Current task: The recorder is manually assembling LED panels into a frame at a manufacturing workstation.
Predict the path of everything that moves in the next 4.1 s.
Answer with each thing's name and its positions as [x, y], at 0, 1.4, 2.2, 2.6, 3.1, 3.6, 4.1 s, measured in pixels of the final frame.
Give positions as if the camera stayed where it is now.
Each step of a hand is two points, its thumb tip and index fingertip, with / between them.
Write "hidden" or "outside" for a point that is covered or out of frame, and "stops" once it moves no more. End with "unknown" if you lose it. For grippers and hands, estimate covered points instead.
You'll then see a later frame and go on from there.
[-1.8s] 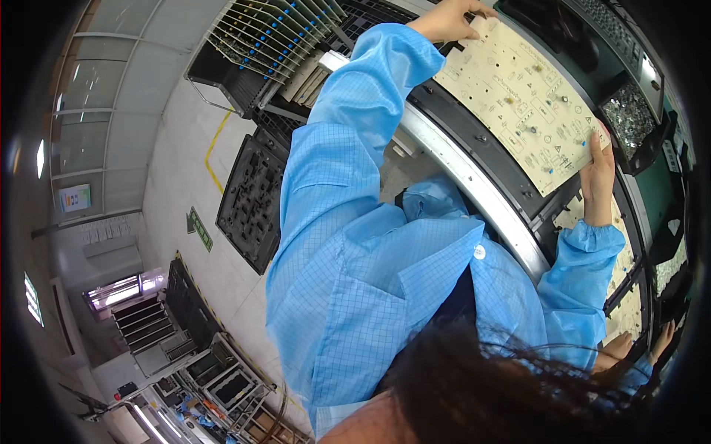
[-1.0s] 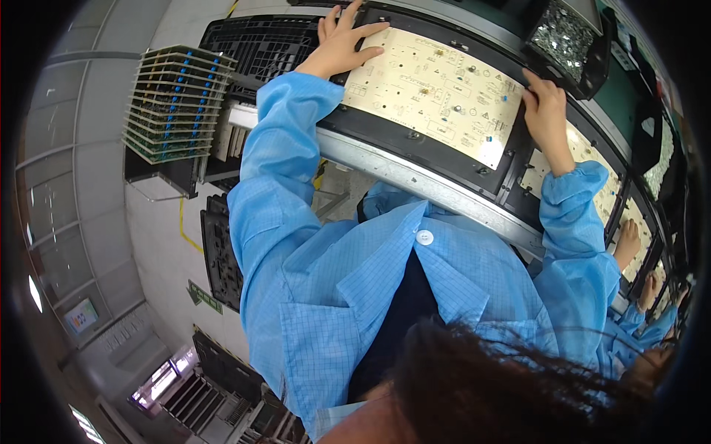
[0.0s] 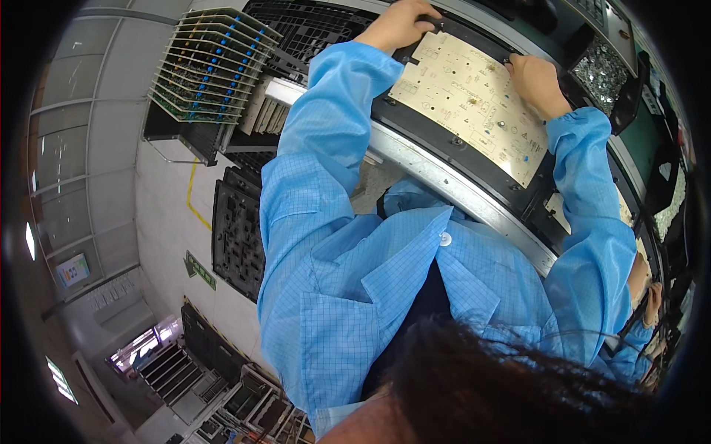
left hand: [431, 26]/[434, 18] [393, 84]/[402, 75] [389, 100]/[395, 95] [389, 96]/[417, 85] [385, 87]/[377, 64] [388, 86]/[384, 71] [386, 87]/[383, 74]
right hand: [505, 63]/[517, 64] [540, 167]/[544, 165] [506, 165]/[519, 158] [462, 130]/[468, 118] [573, 63]/[580, 64] [590, 64]/[591, 66] [534, 111]/[535, 112]

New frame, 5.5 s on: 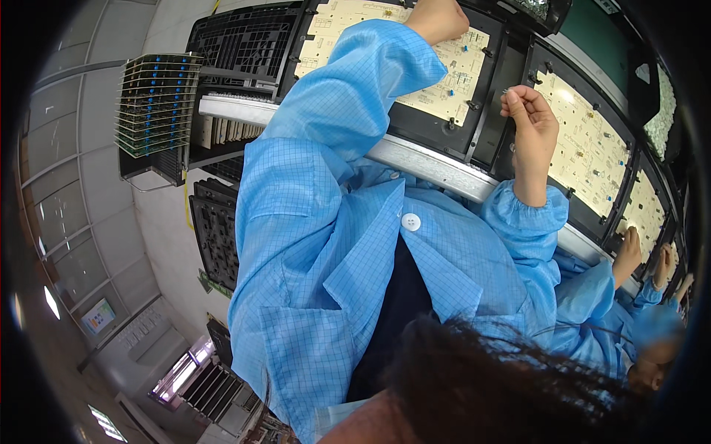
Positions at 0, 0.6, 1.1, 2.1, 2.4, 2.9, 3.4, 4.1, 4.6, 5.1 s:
small metal components: [505, 93] [508, 91] [496, 40] hidden hidden hidden hidden [487, 36] [481, 50] [495, 73]
left hand: [461, 24]/[460, 27] [464, 23]/[462, 22] [430, 44]/[428, 40] [453, 23]/[456, 24] [460, 23]/[462, 25] [447, 22]/[446, 24] [461, 65]/[458, 55] [426, 53]/[427, 49] [442, 65]/[448, 63] [463, 77]/[463, 78]
right hand: [509, 92]/[507, 88] [511, 93]/[510, 87] [498, 40]/[501, 36] outside outside outside outside [494, 37]/[494, 37] [484, 50]/[487, 44] [499, 72]/[501, 69]

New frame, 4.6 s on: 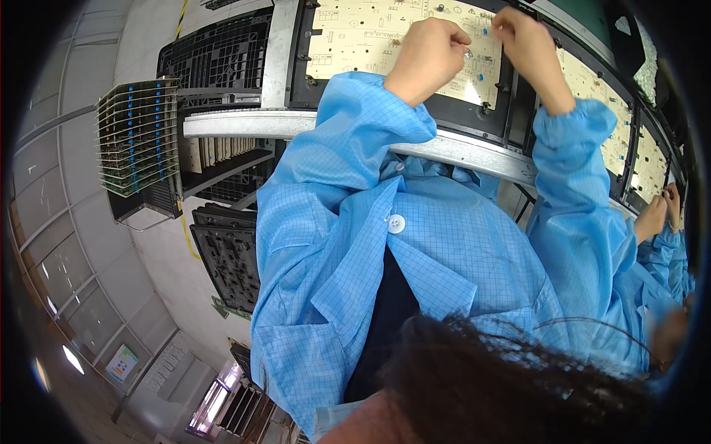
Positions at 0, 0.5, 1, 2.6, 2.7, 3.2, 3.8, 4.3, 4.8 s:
cream circuit board panel: [405, 44] [405, 44] [405, 44] [405, 44] [405, 44] [405, 44] [405, 44] [447, 50] [449, 52]
small metal components: [492, 28] [510, 49] [509, 57] hidden hidden hidden hidden hidden hidden
left hand: [462, 46]/[466, 43] [480, 57]/[479, 58] [481, 56]/[478, 54] [484, 57]/[482, 53] [487, 58]/[488, 54] [488, 61]/[486, 62] [352, 41]/[331, 28] [345, 52]/[335, 61] [339, 55]/[340, 60]
right hand: [496, 27]/[498, 21] [515, 48]/[516, 45] [515, 58]/[512, 54] outside outside outside outside [544, 76]/[543, 67] [538, 81]/[545, 69]

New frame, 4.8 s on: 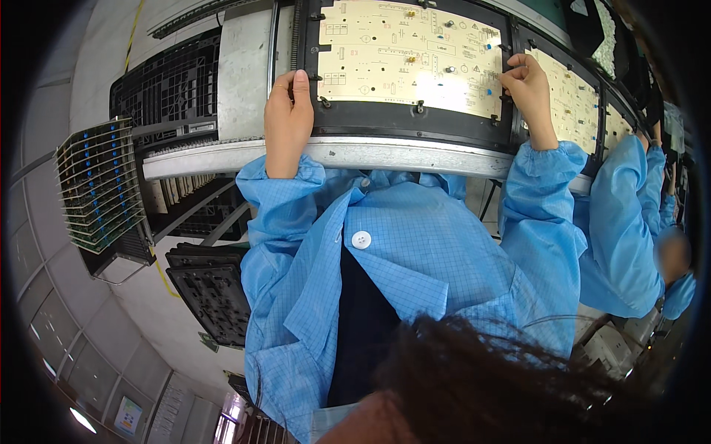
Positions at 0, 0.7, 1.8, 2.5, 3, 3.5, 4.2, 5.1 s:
black carrier frame: [211, 302] [211, 302] [218, 325] [196, 84] [202, 70] [222, 59] stops
left hand: [301, 73]/[300, 77] [243, 149]/[234, 139] [252, 350]/[252, 344] [137, 122]/[144, 130] [141, 108]/[146, 117] [148, 98]/[147, 103] [153, 97]/[146, 107] [150, 106]/[157, 106]
right hand: [502, 75]/[507, 63] [502, 61]/[507, 51] [228, 243]/[227, 233] [282, 90]/[293, 75] [271, 100]/[281, 78] [275, 112]/[288, 64] [572, 24]/[578, 22] [576, 35]/[573, 27]

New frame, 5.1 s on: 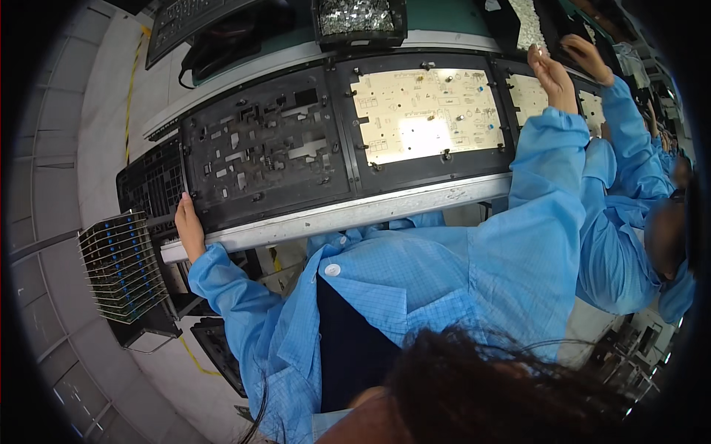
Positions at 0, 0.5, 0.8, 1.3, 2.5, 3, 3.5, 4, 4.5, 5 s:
left hand: [186, 194]/[188, 195] [158, 211]/[164, 200] [158, 212]/[165, 199] [155, 213]/[168, 198] [154, 215]/[167, 200] [156, 209]/[169, 198] stops
right hand: [537, 51]/[532, 44] [478, 89]/[468, 85] [463, 88]/[463, 83] [455, 82]/[463, 90] [454, 82]/[465, 90] [478, 80]/[478, 85] [479, 128]/[475, 121] [468, 126]/[471, 122] [466, 125]/[471, 123] [469, 152]/[473, 146]

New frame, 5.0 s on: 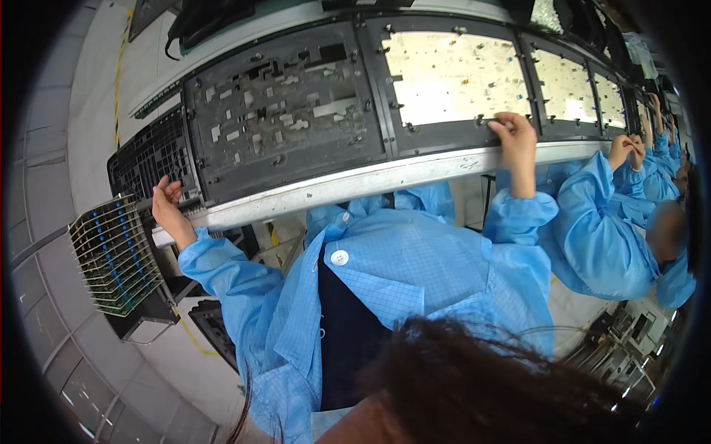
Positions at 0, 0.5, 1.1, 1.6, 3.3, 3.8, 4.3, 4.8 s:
cream circuit board panel: hidden hidden hidden hidden [152, 147] [271, 82] [287, 95] [268, 110]
left hand: [155, 187]/[166, 177] [152, 198]/[155, 182] [272, 370]/[275, 382] [151, 288]/[134, 310] [238, 194]/[168, 186] [171, 205]/[161, 192] [185, 182]/[180, 169] [199, 172]/[195, 160]
right hand: [494, 122]/[498, 116] outside [325, 207]/[319, 207] [319, 240]/[310, 234] [213, 163]/[184, 137] [345, 29]/[333, 34] [344, 40]/[336, 36] [343, 44]/[334, 26]

